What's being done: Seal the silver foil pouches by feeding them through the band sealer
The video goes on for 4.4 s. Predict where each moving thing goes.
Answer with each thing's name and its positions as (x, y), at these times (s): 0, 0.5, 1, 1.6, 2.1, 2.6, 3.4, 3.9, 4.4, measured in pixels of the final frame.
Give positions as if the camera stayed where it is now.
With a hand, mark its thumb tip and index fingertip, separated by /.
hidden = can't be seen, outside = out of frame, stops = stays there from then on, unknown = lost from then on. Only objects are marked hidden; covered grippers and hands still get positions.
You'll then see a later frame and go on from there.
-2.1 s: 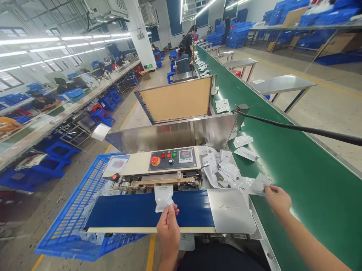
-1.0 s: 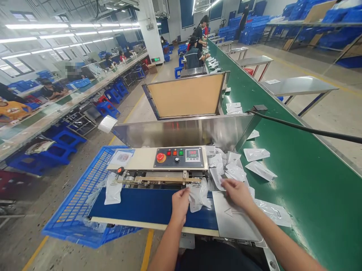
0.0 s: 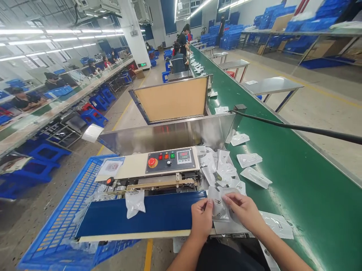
silver foil pouch: (219, 203) (193, 197) (163, 199) (125, 207) (125, 207) hidden hidden hidden hidden
silver foil pouch: (277, 225) (277, 225) (280, 244) (219, 226) (196, 205) (162, 202) (119, 207) (119, 207) hidden
silver foil pouch: (256, 178) (256, 178) (256, 178) (256, 178) (256, 178) (239, 191) (219, 206) (184, 200) (155, 203)
silver foil pouch: (249, 160) (249, 160) (249, 160) (249, 160) (249, 160) (249, 160) (249, 160) (249, 160) (284, 210)
left hand: (212, 198)/(217, 210) (188, 190)/(189, 193) (167, 207)/(169, 204) (209, 207)/(214, 220) (191, 191)/(194, 197) (176, 211)/(178, 206) (206, 194)/(209, 201) (173, 199)/(171, 194) (186, 204)/(190, 201)
right hand: (224, 196)/(224, 199) (220, 187)/(220, 192) (291, 226)/(290, 230) (226, 207)/(223, 207) (206, 192)/(208, 196) unknown

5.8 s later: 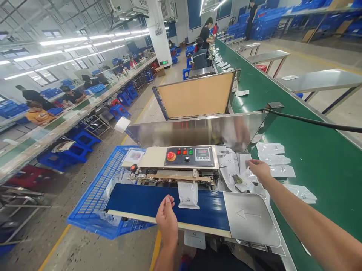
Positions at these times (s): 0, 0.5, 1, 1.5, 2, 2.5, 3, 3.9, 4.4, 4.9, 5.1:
silver foil pouch: hidden (236, 195) (228, 200) (208, 192) (183, 188) hidden hidden hidden hidden hidden hidden
small yellow item: hidden hidden (275, 185) (275, 185) (277, 197) outside outside outside hidden hidden hidden
silver foil pouch: hidden (258, 171) (258, 171) (258, 171) (258, 171) (276, 180) (271, 185) (339, 205) outside outside outside
left hand: (169, 196)/(170, 195) (230, 199)/(233, 192) (223, 194)/(226, 206) (200, 185)/(201, 191) (232, 201)/(233, 196) (273, 175)/(270, 167) (272, 183)/(264, 166) (338, 214)/(319, 201) outside/(343, 260) outside outside

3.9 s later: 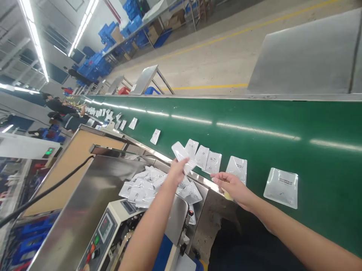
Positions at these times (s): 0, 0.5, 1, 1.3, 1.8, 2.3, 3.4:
small yellow item: (228, 195) outside outside outside outside outside outside
silver foil pouch: (184, 157) (207, 198) (221, 212) (226, 216) outside (275, 249) (269, 242)
left hand: (192, 156)/(187, 156) (207, 188)/(205, 184) (221, 196)/(220, 190) (227, 204)/(218, 190) (268, 266)/(258, 224) (269, 236)/(253, 235) (276, 230)/(277, 230)
right hand: (212, 177)/(216, 184) (232, 201)/(233, 202) (236, 211)/(235, 208) (241, 217)/(242, 210) (265, 238)/(267, 241) (302, 228)/(287, 202) (288, 243)/(289, 229)

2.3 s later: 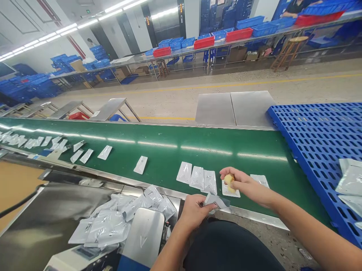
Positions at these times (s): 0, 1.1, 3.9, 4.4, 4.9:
small yellow item: (229, 181) (227, 196) hidden hidden hidden
silver foil pouch: (217, 202) (212, 201) (216, 208) outside outside
left hand: (218, 205)/(211, 212) (220, 200)/(221, 201) (217, 205)/(214, 201) outside outside
right hand: (224, 186)/(219, 178) (223, 199)/(224, 194) unknown

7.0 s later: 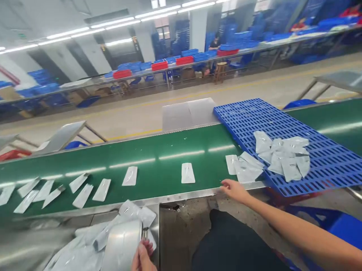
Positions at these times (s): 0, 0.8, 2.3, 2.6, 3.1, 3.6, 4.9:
bunch of silver foil pouches: (248, 168) (250, 162) (262, 165) (274, 160) (263, 137) (261, 134) hidden
silver foil pouch: (232, 164) (232, 164) (242, 164) (251, 152) (249, 133) (240, 141) outside
right hand: (221, 188)/(221, 187) (244, 167)/(248, 158) (263, 166)/(263, 169) (277, 158)/(278, 163) (264, 135)/(276, 132) (250, 143)/(248, 144) outside

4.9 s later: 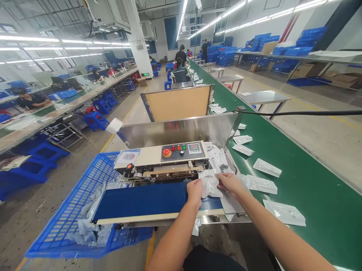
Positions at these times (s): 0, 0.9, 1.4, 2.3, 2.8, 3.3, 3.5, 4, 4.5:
silver foil pouch: (209, 184) (166, 187) (166, 187) hidden hidden hidden hidden hidden hidden
silver foil pouch: (284, 213) outside (312, 254) (235, 185) (214, 182) (186, 184) (172, 185) stops
silver foil pouch: (261, 184) (261, 184) (306, 238) (239, 198) (232, 191) (224, 187) (220, 184) (218, 184) (193, 186)
left hand: (204, 177)/(204, 180) (205, 222)/(203, 218) (193, 244)/(191, 242) (224, 187)/(223, 181) (205, 174)/(207, 185) (194, 188)/(192, 185) (214, 182)/(219, 192) (209, 174)/(211, 181) (181, 181)/(180, 183)
right hand: (212, 174)/(216, 178) (359, 270)/(349, 268) (297, 218)/(293, 218) (251, 190)/(248, 192) (218, 174)/(225, 177) unknown

